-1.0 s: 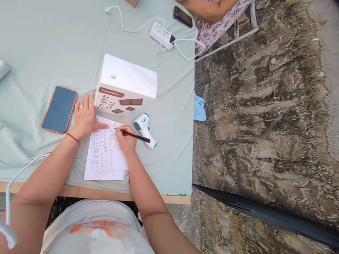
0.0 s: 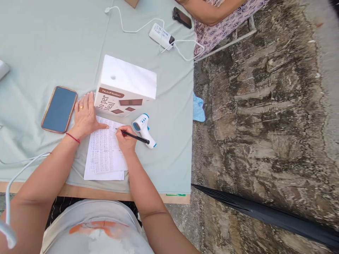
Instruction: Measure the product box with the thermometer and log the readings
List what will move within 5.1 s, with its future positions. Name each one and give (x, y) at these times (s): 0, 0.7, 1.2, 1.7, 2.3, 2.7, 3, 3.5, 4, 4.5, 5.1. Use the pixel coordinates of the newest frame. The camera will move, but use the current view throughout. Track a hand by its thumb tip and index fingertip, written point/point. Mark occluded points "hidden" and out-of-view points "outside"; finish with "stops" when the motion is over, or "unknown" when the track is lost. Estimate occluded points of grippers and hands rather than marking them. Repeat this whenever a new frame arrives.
black pen: (133, 135) (134, 136) (96, 150) (94, 147) (94, 147) (94, 147) (94, 147) (94, 147) (95, 145) (146, 137) (134, 135)
white and blue infrared thermometer: (144, 130) (144, 130) (144, 130) (142, 128) (123, 120) (124, 121) (125, 122) (134, 121) (144, 128) stops
white and brown Super Meal box: (125, 89) (125, 89) (122, 86) (118, 83) (121, 83) (121, 84) (121, 83) (121, 83) (124, 83) stops
right hand: (118, 130)/(118, 132) (119, 130)/(119, 132) (114, 140)/(107, 141) (134, 130)/(142, 123) (116, 127)/(115, 127) (117, 126)/(116, 127) (117, 126)/(116, 128) (125, 130)/(131, 120) (112, 139)/(109, 138) (124, 130)/(124, 131) (117, 130)/(116, 131)

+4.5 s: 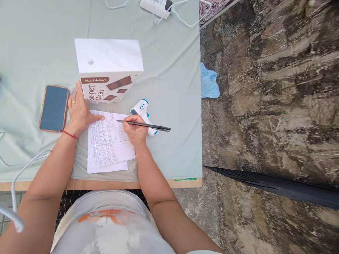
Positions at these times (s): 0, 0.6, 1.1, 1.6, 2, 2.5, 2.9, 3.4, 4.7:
black pen: (144, 125) (132, 125) (131, 124) (133, 124) (133, 124) (133, 124) (134, 124) (136, 125) (130, 118)
left hand: (105, 120)/(84, 81) (105, 120)/(83, 83) (107, 121)/(85, 83) (107, 121)/(84, 83) (107, 121)/(86, 83) (107, 121)/(85, 82) (107, 121)/(85, 82) (106, 121)/(84, 83) (92, 116)/(78, 93)
right hand: (122, 121)/(123, 122) (116, 122)/(115, 123) (115, 122)/(115, 124) (116, 122)/(116, 123) (116, 122)/(116, 123) (116, 122)/(117, 123) (117, 122)/(118, 123) (119, 121)/(119, 123) (113, 114)/(115, 116)

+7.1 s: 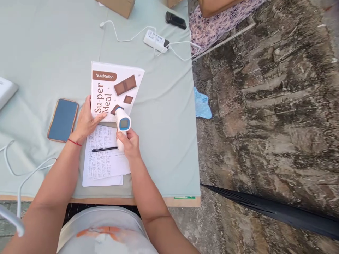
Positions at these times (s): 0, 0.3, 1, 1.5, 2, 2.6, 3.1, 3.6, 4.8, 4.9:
black pen: (106, 149) (106, 149) (106, 149) (139, 130) (132, 143) stops
white and blue infrared thermometer: (122, 127) (122, 128) (143, 128) (140, 134) stops
left hand: (109, 114)/(99, 95) (107, 116)/(97, 92) (106, 117)/(92, 93) (108, 134)/(93, 99) (111, 137)/(96, 102) stops
right hand: (116, 132)/(118, 134) (113, 135)/(119, 129) (137, 134)/(141, 126) (129, 142)/(130, 143) (115, 137)/(117, 139) stops

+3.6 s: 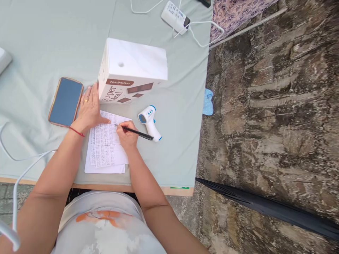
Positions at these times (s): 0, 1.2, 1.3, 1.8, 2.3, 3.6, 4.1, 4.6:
black pen: (135, 131) (136, 131) (136, 132) (138, 132) (137, 140) (107, 136) stops
white and blue infrared thermometer: (149, 121) (149, 121) (149, 121) (149, 121) (149, 121) (131, 107) (129, 107) (143, 113)
white and brown Super Meal box: (131, 73) (131, 73) (131, 73) (131, 73) (131, 73) (122, 67) stops
right hand: (118, 126)/(120, 129) (120, 125)/(120, 128) (119, 126)/(120, 128) (122, 126)/(122, 128) (128, 125)/(125, 125) (126, 110)/(123, 118) (124, 112)/(122, 116) (136, 120)/(136, 114)

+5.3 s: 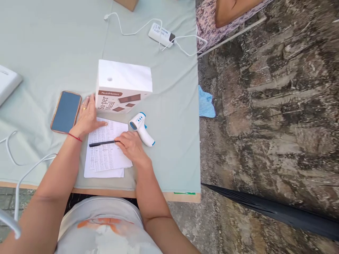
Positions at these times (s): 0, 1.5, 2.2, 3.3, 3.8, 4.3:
black pen: (105, 143) (131, 137) (131, 137) (132, 137) (114, 142) (110, 148)
right hand: (117, 141)/(114, 142) (116, 133)/(117, 135) (117, 133)/(118, 135) (119, 133)/(119, 134) (126, 135)/(119, 133) (138, 133)/(143, 128)

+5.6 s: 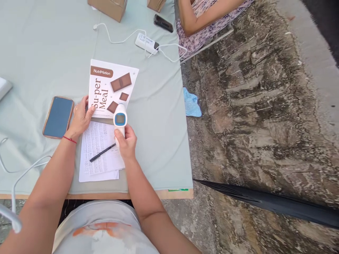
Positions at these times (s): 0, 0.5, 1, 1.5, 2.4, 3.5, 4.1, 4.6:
black pen: (104, 151) (104, 151) (106, 151) (131, 138) (123, 140) stops
white and blue infrared thermometer: (120, 121) (133, 123) (131, 131) stops
white and brown Super Meal box: (111, 90) (111, 89) (114, 89) (118, 94) stops
left hand: (95, 107)/(93, 95) (95, 110)/(91, 92) (96, 112)/(93, 93) (105, 133)/(92, 101) (106, 136)/(93, 99) (106, 137)/(93, 100) unknown
right hand: (115, 129)/(115, 126) (128, 131)/(132, 124) (120, 141)/(116, 137) (116, 139)/(118, 140) (109, 137)/(109, 138) stops

